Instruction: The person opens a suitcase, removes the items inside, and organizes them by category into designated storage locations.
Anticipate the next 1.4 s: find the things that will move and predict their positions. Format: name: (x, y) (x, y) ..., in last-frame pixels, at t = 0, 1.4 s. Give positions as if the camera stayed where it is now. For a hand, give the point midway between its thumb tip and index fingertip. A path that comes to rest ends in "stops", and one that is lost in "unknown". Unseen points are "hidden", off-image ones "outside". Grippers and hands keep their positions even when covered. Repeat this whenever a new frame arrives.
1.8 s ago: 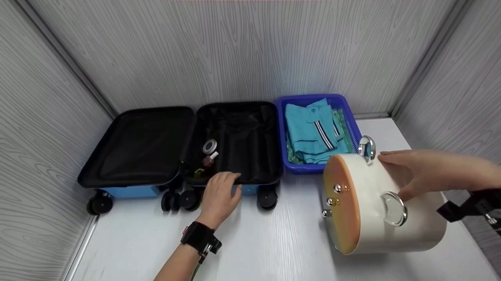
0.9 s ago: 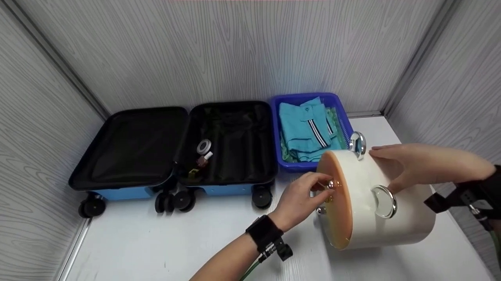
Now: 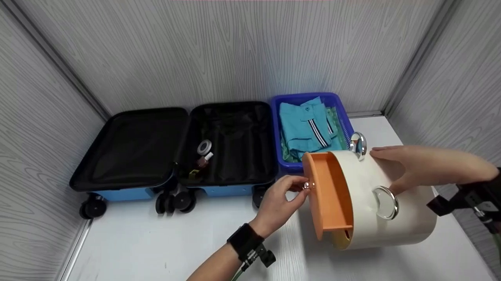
left hand: (306, 182) (226, 159)

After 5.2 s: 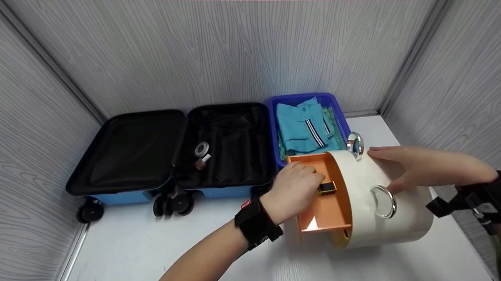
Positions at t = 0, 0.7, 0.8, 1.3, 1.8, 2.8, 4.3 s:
orange drawer: (324, 198) (324, 198) (319, 194) (325, 194) (335, 195) stops
yellow drawer: (339, 237) (339, 237) (339, 237) (339, 237) (335, 226) (328, 208) (308, 202)
left hand: (314, 180) (284, 177) (285, 182) (302, 185) (322, 182) (320, 194) (276, 198)

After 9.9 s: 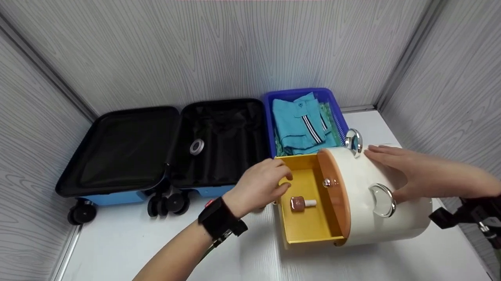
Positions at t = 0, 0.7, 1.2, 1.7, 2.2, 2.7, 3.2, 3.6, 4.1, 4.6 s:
yellow drawer: (306, 200) (305, 199) (310, 200) (322, 202) (328, 204) stops
pale green drawer: hidden hidden hidden hidden (322, 217) (322, 217) (321, 215) (318, 209) (304, 208) (300, 209)
left hand: (287, 179) (275, 196) (286, 198) (311, 195) (321, 192) (315, 199) (314, 201) (308, 203) (281, 207) (273, 205)

